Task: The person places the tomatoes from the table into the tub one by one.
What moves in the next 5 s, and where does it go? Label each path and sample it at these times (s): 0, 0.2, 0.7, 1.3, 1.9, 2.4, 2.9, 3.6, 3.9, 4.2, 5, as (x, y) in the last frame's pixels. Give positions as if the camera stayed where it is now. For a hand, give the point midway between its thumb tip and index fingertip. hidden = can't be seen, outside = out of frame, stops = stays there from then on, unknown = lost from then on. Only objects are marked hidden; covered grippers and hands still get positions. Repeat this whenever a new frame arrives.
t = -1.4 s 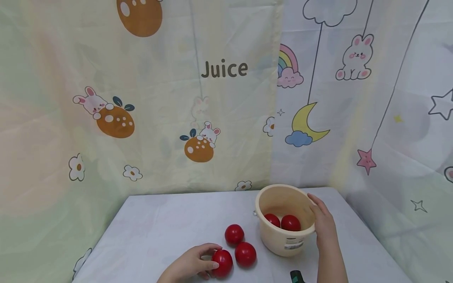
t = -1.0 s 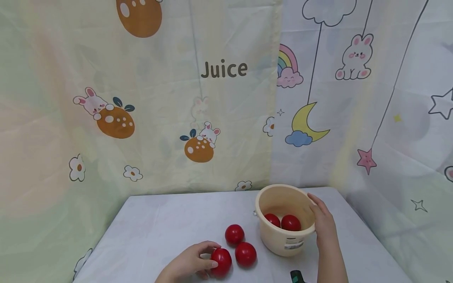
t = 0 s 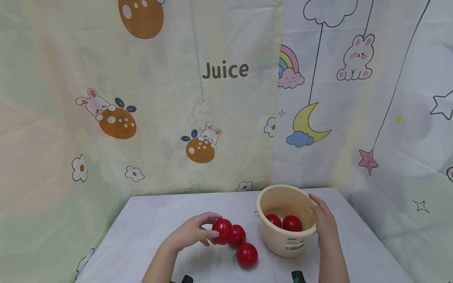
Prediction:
red tomato: (222, 231) (224, 225) (229, 216) (248, 200) (262, 198) (273, 199) (282, 205) (289, 216) (295, 228) stops
left hand: (222, 228) (223, 223) (229, 213) (248, 197) (263, 195) (275, 196) (285, 203) (294, 215) (298, 213) (297, 214) (282, 200)

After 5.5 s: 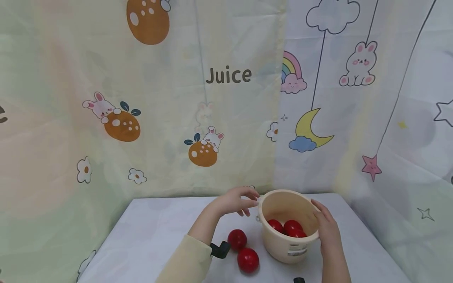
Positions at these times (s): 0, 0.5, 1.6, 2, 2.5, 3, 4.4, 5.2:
red tomato: (237, 240) (237, 240) (237, 240) (237, 240) (237, 240) (236, 238) (244, 206) (264, 202)
left hand: (261, 202) (241, 223) (237, 236) (238, 236) (238, 236) (237, 235) (245, 202) (267, 198)

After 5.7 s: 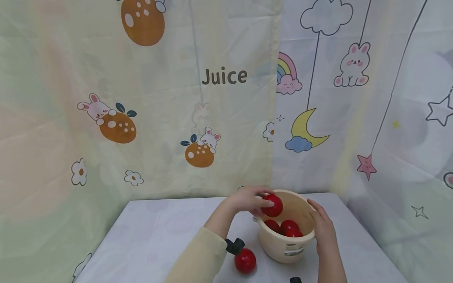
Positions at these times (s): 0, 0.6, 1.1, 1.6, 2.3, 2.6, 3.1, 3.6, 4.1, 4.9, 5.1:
red tomato: (272, 205) (282, 212) (274, 223) stops
left hand: (277, 203) (288, 210) (291, 211) (284, 205) (244, 218) (242, 238) (243, 254) (243, 257) (245, 259) (243, 257) (241, 254)

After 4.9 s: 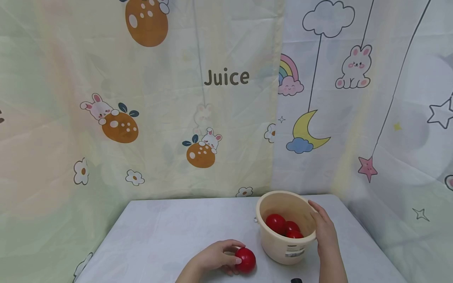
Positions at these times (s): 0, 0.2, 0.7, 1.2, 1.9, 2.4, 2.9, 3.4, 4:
red tomato: (245, 260) (243, 256) (241, 235) (244, 218) (258, 207) (273, 207) (281, 211) (288, 217) (288, 217)
left hand: (244, 258) (242, 254) (239, 232) (242, 215) (257, 204) (274, 204) (282, 208) (284, 207) (262, 198)

